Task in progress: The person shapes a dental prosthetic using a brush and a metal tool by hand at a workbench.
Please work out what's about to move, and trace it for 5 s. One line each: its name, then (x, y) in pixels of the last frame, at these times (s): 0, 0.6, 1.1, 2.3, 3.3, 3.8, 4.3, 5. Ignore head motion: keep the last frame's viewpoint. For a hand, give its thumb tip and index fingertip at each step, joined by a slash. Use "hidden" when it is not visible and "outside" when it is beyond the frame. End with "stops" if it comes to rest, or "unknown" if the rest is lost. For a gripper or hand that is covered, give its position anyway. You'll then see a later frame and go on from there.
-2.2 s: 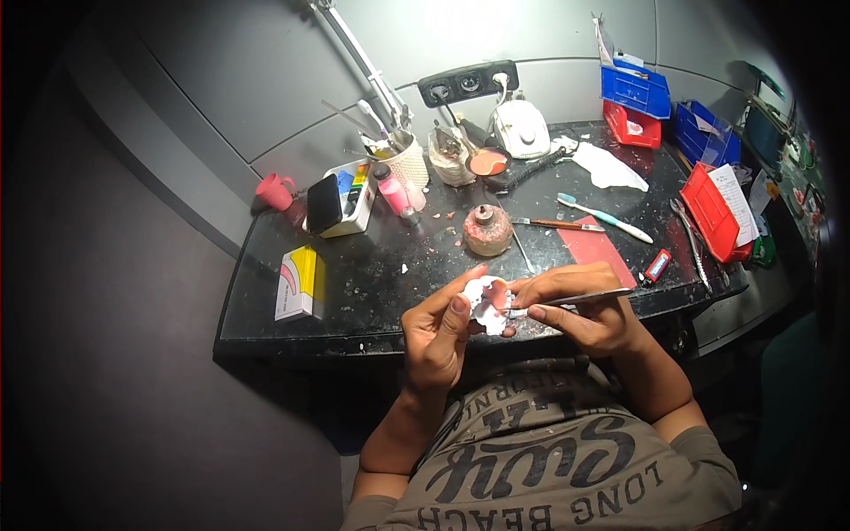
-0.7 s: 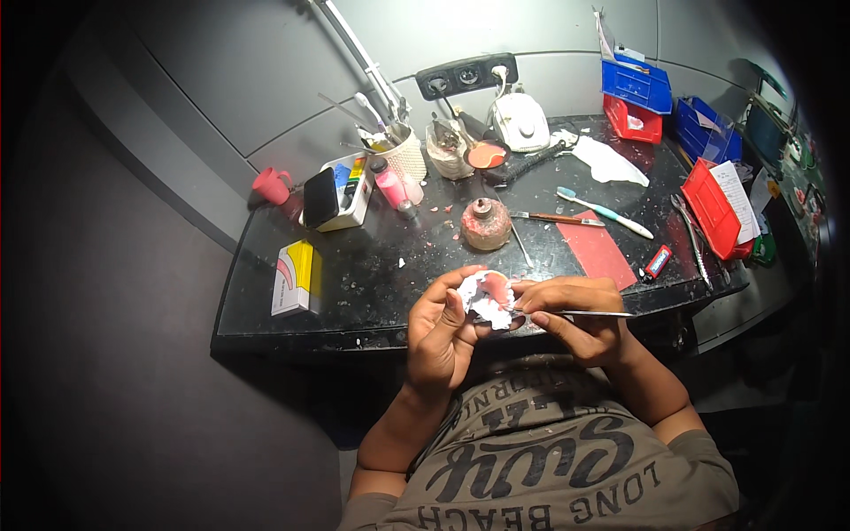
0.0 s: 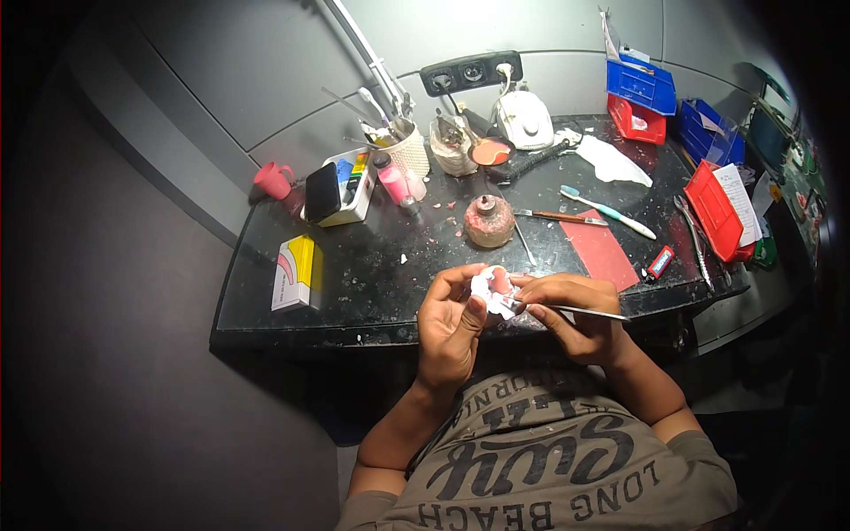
white plaster dental cast with pink prosthetic: (494, 291) (495, 291) (494, 292) (490, 288) (481, 311) stops
flat-handled metal scalpel: (568, 309) (566, 312) (570, 304) (565, 312) (567, 329) (562, 333) (560, 333) (559, 320)
left hand: (474, 293)/(481, 264) (478, 295)/(480, 265) (465, 288)/(480, 265) (463, 287)/(475, 265) (446, 267)/(484, 281) (450, 267)/(488, 282) stops
right hand: (534, 305)/(528, 295) (531, 306)/(526, 294) (537, 303)/(528, 292) (528, 307)/(523, 296) (529, 319)/(523, 302) (522, 328)/(512, 313) (521, 325)/(513, 311) (519, 318)/(512, 307)

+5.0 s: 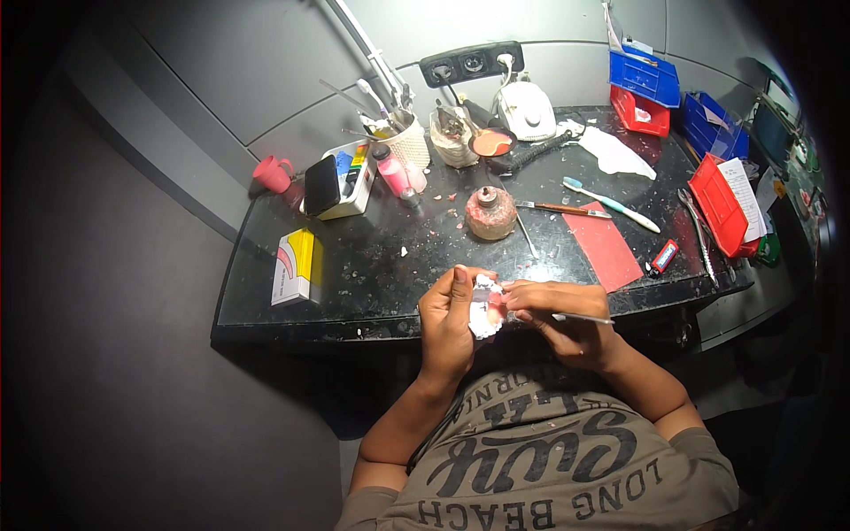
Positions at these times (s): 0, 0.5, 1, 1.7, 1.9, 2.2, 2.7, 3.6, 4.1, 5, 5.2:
white plaster dental cast with pink prosthetic: (487, 307) (488, 306) (493, 277) (492, 291) (492, 290) (492, 290) (492, 290) (493, 288) (494, 287) (499, 288) (484, 283)
flat-handled metal scalpel: (562, 315) (564, 318) (601, 258) (577, 324) (576, 324) (575, 322) (575, 321) (573, 321) (571, 321) (575, 321) (584, 287)
left hand: (455, 264)/(491, 276) (457, 268)/(489, 274) (467, 283)/(475, 249) (469, 300)/(493, 249) (469, 301)/(494, 249) unknown
right hand: (521, 313)/(514, 301) (525, 320)/(518, 311) (587, 262)/(579, 254) (532, 315)/(519, 299) (531, 315)/(518, 299) (531, 315)/(519, 297) (534, 309)/(521, 294) (538, 306)/(525, 291) (540, 307)/(524, 290) (543, 305)/(532, 289) (555, 288)/(552, 283)

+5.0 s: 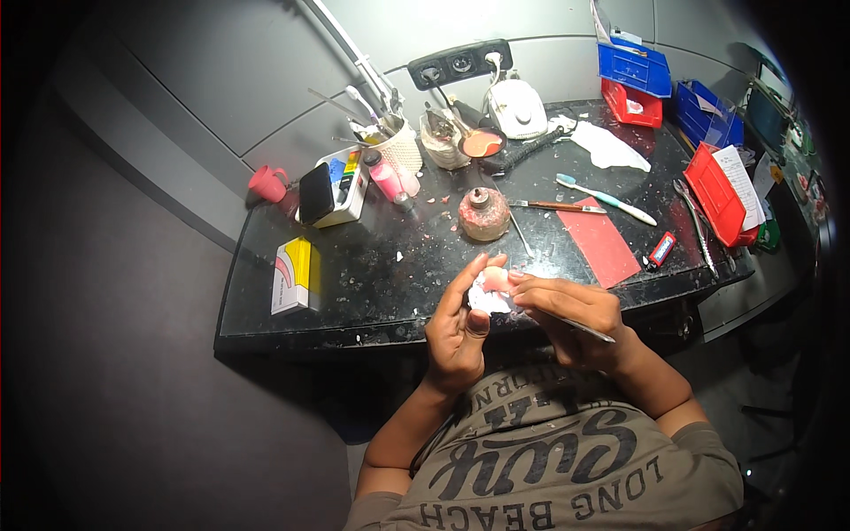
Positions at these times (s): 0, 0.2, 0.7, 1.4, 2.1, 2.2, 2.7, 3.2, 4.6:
white plaster dental cast with pink prosthetic: (491, 291) (476, 286) (457, 262) (461, 273) (478, 290) (477, 292) (475, 294) (472, 293) (479, 313)
flat-handled metal scalpel: (568, 321) (575, 286) (547, 242) (555, 241) (567, 239) stops
thin double-ended metal wax carver: (521, 235) (521, 235) (521, 235) (533, 221) (567, 317) (559, 324) (560, 333) (557, 327) (558, 313)
left hand: (485, 311)/(480, 253) (461, 302)/(460, 250) (437, 279)/(443, 239) (436, 296)/(445, 239) (444, 305)/(469, 252) (446, 310)/(472, 254) (451, 318)/(474, 257) (450, 317)/(471, 255) (436, 283)/(479, 284)
right hand: (537, 306)/(524, 290) (548, 288)/(545, 284) (532, 245)/(548, 231) (558, 233)/(558, 222) (518, 306)/(518, 288) (513, 310)/(513, 293) (504, 312)/(506, 295) (504, 309)/(504, 292) (514, 315)/(512, 301)

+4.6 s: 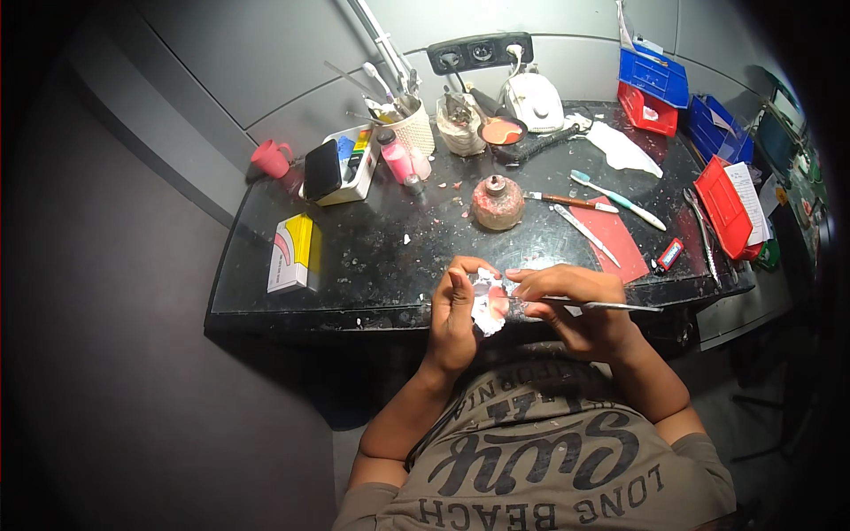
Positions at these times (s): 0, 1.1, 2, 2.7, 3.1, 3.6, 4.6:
white plaster dental cast with pink prosthetic: (491, 301) (495, 307) (485, 298) (492, 318) (494, 320) (497, 323) (503, 327)
thin double-ended metal wax carver: (584, 304) (574, 313) (605, 265) (590, 349) (577, 350) (578, 345) (581, 343)
left hand: (451, 266)/(492, 271) (471, 289)/(491, 273) (441, 274)/(495, 268) (409, 271)/(517, 293) (412, 270)/(518, 296) (428, 269)/(525, 307) (444, 264)/(530, 308)
right hand: (529, 305)/(529, 291) (520, 318)/(518, 307) (566, 278)/(560, 277) (528, 342)/(526, 320) (525, 344)/(523, 326) (531, 340)/(529, 325) (537, 340)/(534, 326)

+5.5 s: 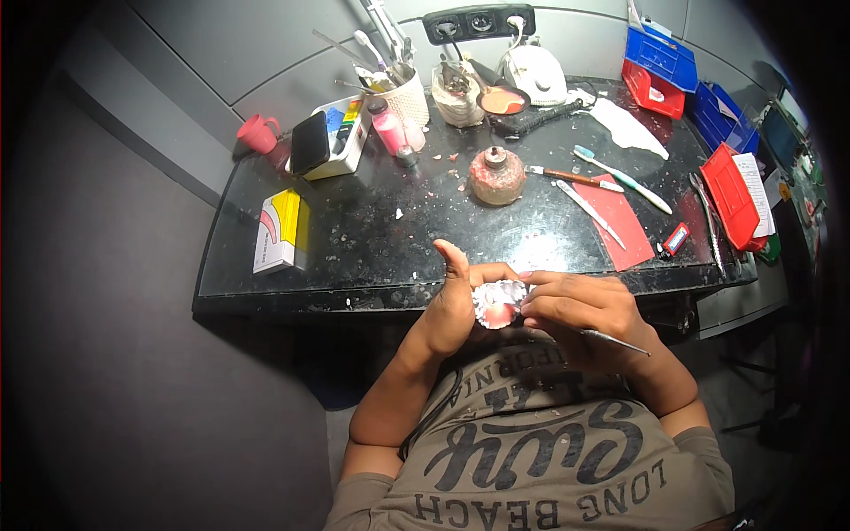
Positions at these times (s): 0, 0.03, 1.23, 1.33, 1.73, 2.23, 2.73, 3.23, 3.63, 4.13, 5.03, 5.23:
white plaster dental cast with pink prosthetic: (499, 304) (500, 304) (488, 296) (488, 296) (485, 291) (493, 271) (498, 271) (499, 270) (489, 263) (495, 270) stops
thin double-ended metal wax carver: (586, 331) (586, 329) (572, 322) (574, 316) (565, 319) (611, 234) (581, 296) (578, 297) (626, 217) (591, 307) (584, 306) (593, 295)
left hand: (432, 230)/(528, 284) (433, 231)/(527, 285) (421, 230)/(519, 273) (421, 226)/(519, 274) (421, 223)/(517, 272) (456, 277)/(495, 234) (484, 313)/(487, 229) (471, 305)/(491, 228) (475, 285)/(467, 222) (531, 297)/(475, 248) (527, 298)/(478, 246) (528, 305)/(481, 238)
right hand: (536, 316)/(539, 305) (536, 316)/(538, 305) (520, 307)/(520, 297) (520, 304)/(519, 294) (518, 298)/(515, 287) (580, 227)/(572, 224) (526, 290)/(524, 276) (530, 287)/(526, 274) (597, 223)/(582, 225) (546, 288)/(539, 265) stops

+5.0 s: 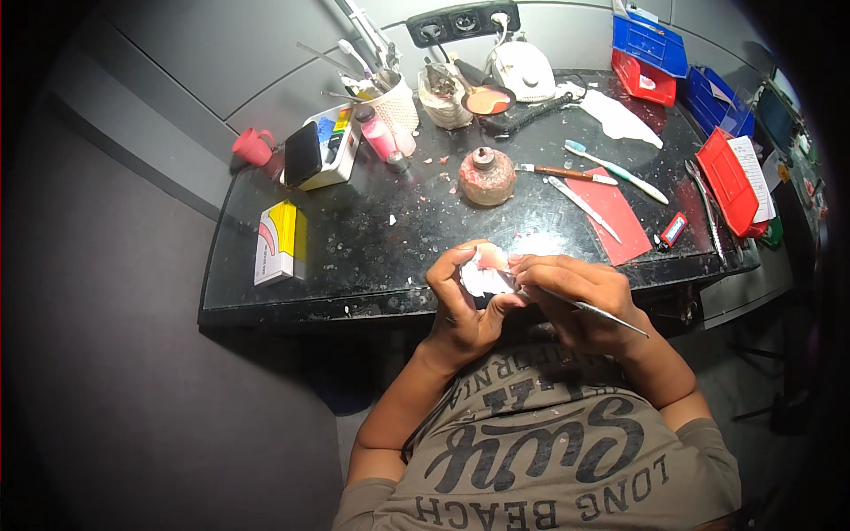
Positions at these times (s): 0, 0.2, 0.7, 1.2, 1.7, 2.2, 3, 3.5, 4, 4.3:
thin double-ended metal wax carver: (578, 304) (587, 292) (585, 279) (585, 277) (583, 268) (587, 259) (574, 271) (574, 257) stops
left hand: (522, 298)/(469, 249) (523, 304)/(471, 241) (511, 302)/(478, 229) (504, 301)/(473, 221) (480, 295)/(477, 216) (469, 291)/(482, 217) (476, 286)/(487, 222) (468, 275)/(491, 224) stops
right hand: (538, 289)/(529, 269) (543, 285)/(534, 267) (538, 276)/(532, 261) (538, 278)/(532, 262) (537, 270)/(526, 260) (537, 270)/(526, 258) (532, 270)/(522, 257) stops

